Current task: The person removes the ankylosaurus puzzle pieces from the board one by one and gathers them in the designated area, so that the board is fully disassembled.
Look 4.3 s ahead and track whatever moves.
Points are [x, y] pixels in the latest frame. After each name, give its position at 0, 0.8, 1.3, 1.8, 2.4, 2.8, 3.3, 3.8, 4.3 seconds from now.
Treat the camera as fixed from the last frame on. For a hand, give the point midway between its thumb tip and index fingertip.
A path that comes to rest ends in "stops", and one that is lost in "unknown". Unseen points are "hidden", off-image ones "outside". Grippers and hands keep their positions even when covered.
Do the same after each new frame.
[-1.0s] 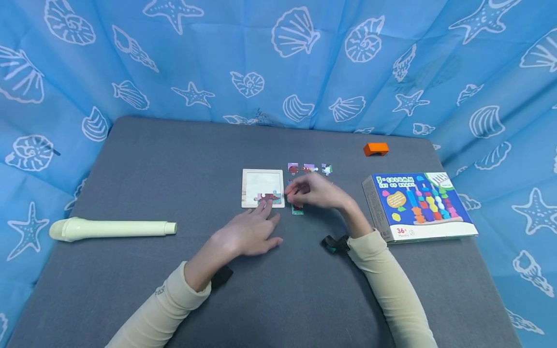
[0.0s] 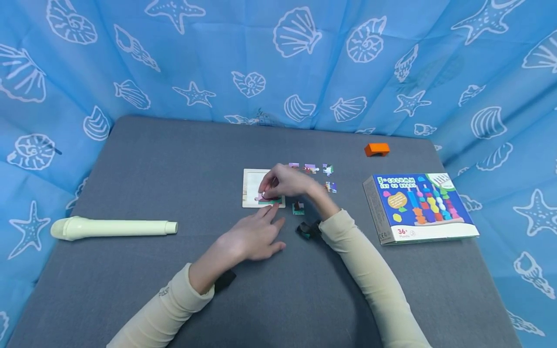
red and green edge puzzle piece: [263, 199] [264, 199] [290, 201] [312, 204] [316, 208] stops
right hand: [268, 195] [271, 195] [297, 196] [319, 200] [323, 201] [307, 197] [289, 196] [285, 195] [283, 194]

